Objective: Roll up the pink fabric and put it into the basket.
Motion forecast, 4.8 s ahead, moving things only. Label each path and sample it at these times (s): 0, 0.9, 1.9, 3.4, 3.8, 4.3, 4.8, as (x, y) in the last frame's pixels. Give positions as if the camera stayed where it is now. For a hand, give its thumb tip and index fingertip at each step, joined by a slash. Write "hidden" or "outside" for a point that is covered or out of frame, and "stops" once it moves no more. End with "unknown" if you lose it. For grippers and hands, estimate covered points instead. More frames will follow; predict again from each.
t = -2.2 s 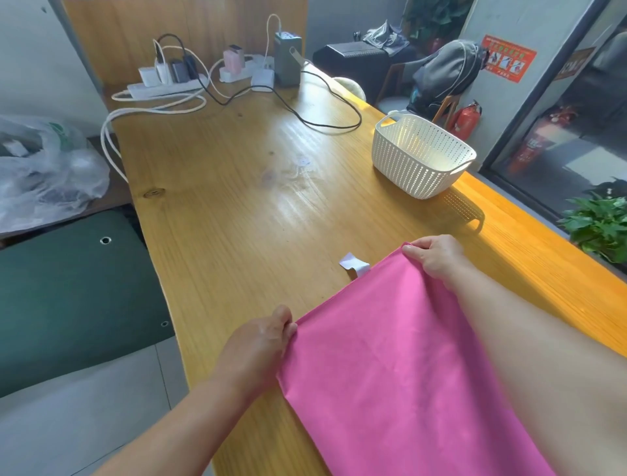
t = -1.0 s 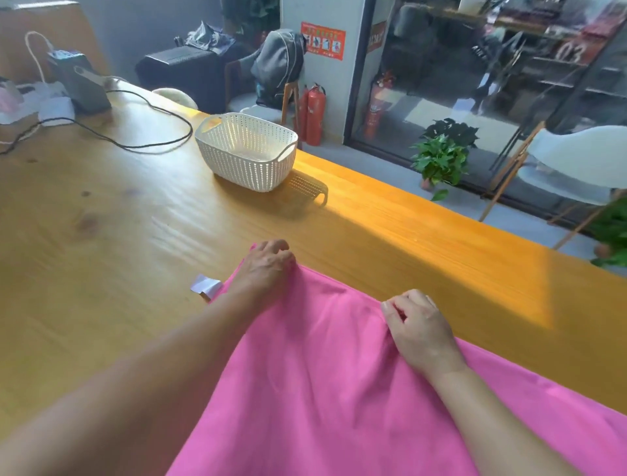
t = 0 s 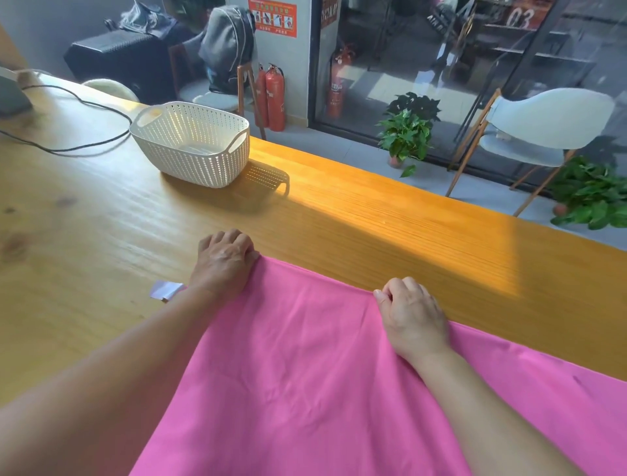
pink rectangular fabric with white tag: (402, 422) (442, 426) (442, 426) (442, 426) (442, 426) (415, 403) (428, 393)
left hand: (254, 246)/(249, 252) (253, 276)/(244, 246) (296, 292)/(295, 254) (425, 324)/(392, 275) (433, 323)/(398, 274) (541, 392)/(575, 347) (515, 389)/(543, 383)
right hand: (378, 290)/(386, 300) (303, 313)/(305, 272) (322, 327)/(325, 284) (500, 354)/(498, 322) (527, 364)/(522, 330) outside outside

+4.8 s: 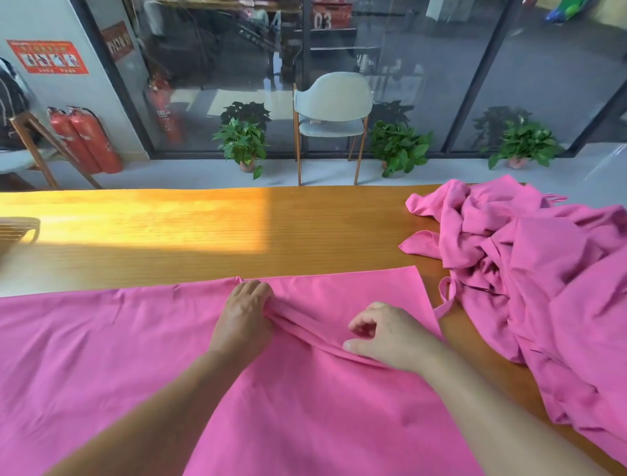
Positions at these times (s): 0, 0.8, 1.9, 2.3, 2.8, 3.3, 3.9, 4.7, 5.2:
pink rectangular fabric with white tag: (171, 363) (194, 352) (193, 368) stops
left hand: (253, 323)/(266, 309) (287, 300)/(279, 267) (306, 307)/(293, 269) (311, 315)/(301, 274) (329, 367)/(308, 314) (279, 428)/(251, 365) (61, 450)/(39, 402) outside outside
right hand: (341, 344)/(346, 331) (405, 293)/(416, 292) (383, 278)/(400, 253) (397, 315)/(420, 288) (414, 387)/(438, 344) (416, 415)/(433, 362) (224, 417)/(247, 362) (97, 460)/(138, 390) (58, 473)/(97, 405)

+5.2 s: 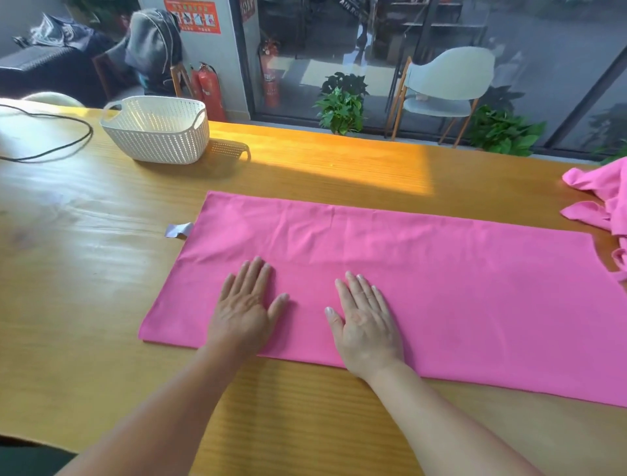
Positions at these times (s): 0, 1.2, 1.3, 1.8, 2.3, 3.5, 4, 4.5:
pink rectangular fabric with white tag: (402, 287) (384, 285) (387, 286) (423, 265) (400, 245) (392, 259) (416, 255) (393, 247)
left hand: (285, 293)/(265, 259) (403, 415)/(403, 382) (413, 410)/(412, 387) (413, 300)/(409, 301) (399, 202)/(392, 207) (392, 204)/(373, 212) (354, 199)/(344, 208) (243, 192)/(244, 196)
right hand: (330, 306)/(341, 273) (480, 399)/(477, 390) (481, 393)/(482, 389) (499, 324)/(522, 336) (463, 211)/(466, 222) (463, 220)/(488, 232) (439, 232)/(438, 223) (281, 193)/(280, 193)

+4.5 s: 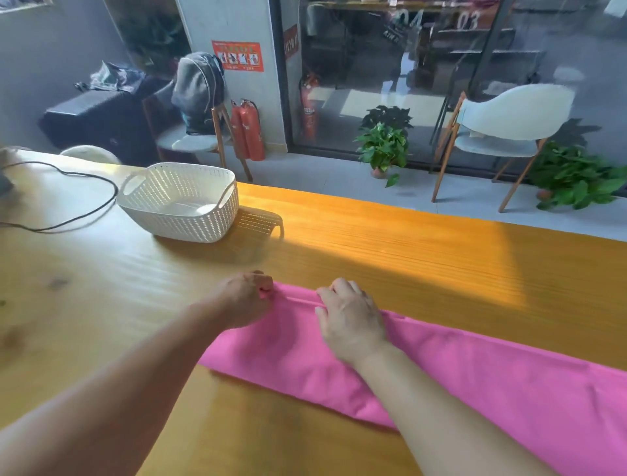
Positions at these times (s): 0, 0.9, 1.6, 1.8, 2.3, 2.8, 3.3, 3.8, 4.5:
pink rectangular fabric with white tag: (470, 388) (446, 363) (455, 360) (458, 360) (455, 371) stops
left hand: (269, 294)/(271, 296) (266, 264)/(254, 272) (263, 256)/(250, 262) (260, 258)/(251, 260) (313, 306)/(307, 272) (306, 289)/(291, 259) (292, 295)/(282, 260) (363, 304)/(356, 272) (515, 360)/(487, 313)
right hand: (317, 303)/(316, 297) (337, 288)/(351, 296) (338, 278)/(352, 290) (338, 279)/(351, 290) (322, 318)/(319, 302) (348, 314)/(356, 281) (357, 313)/(356, 283) (370, 312)/(371, 282) (522, 364)/(541, 328)

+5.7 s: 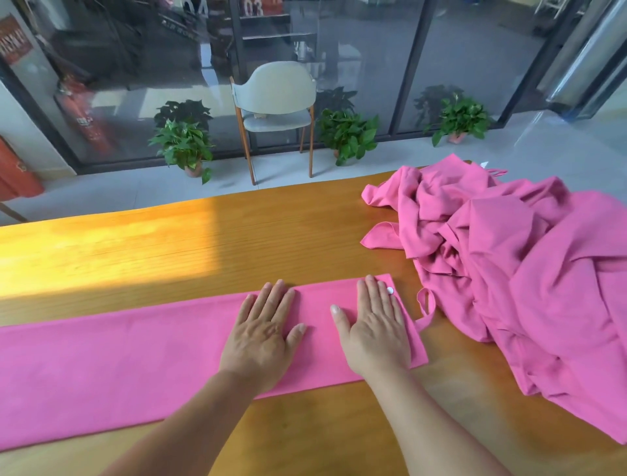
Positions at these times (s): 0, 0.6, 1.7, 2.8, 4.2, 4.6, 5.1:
pink rectangular fabric with white tag: (157, 361) (157, 361) (90, 389) (106, 456) outside outside outside
left hand: (301, 322)/(288, 282) (158, 335)/(151, 297) outside/(8, 390) (57, 426)/(63, 374) outside outside outside
right hand: (337, 306)/(365, 274) (316, 308)/(344, 279) (78, 318)/(127, 267) (80, 362)/(99, 326) outside outside outside

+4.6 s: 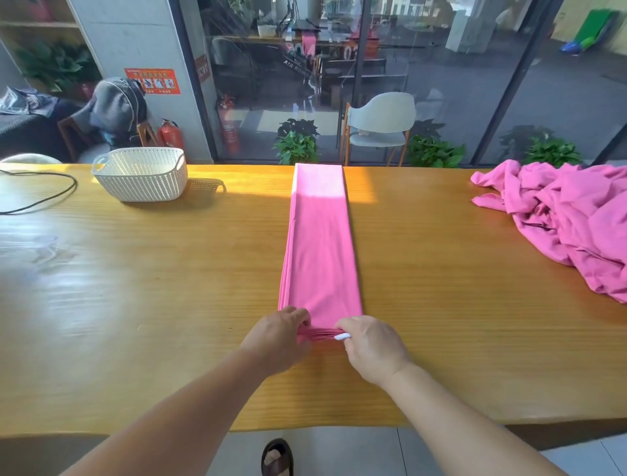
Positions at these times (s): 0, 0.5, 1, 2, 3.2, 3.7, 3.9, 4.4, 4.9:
pink rectangular fabric with white tag: (320, 245) (324, 247) (323, 245) (321, 238) (321, 229) stops
left hand: (309, 337)/(311, 325) (306, 317)/(313, 324) (307, 331)/(315, 336) (309, 303)/(315, 307) (318, 287)/(315, 292) (317, 294)/(320, 288) (317, 304)/(320, 298) (313, 296)/(318, 292) (310, 288)/(315, 295)
right hand: (349, 334)/(338, 333) (345, 324)/(345, 322) (347, 339)/(350, 335) (345, 306)/(347, 312) (341, 295)/(340, 299) (336, 299)/(336, 295) (337, 308)/(336, 304) (338, 297)/(335, 294) (334, 297)/(333, 300)

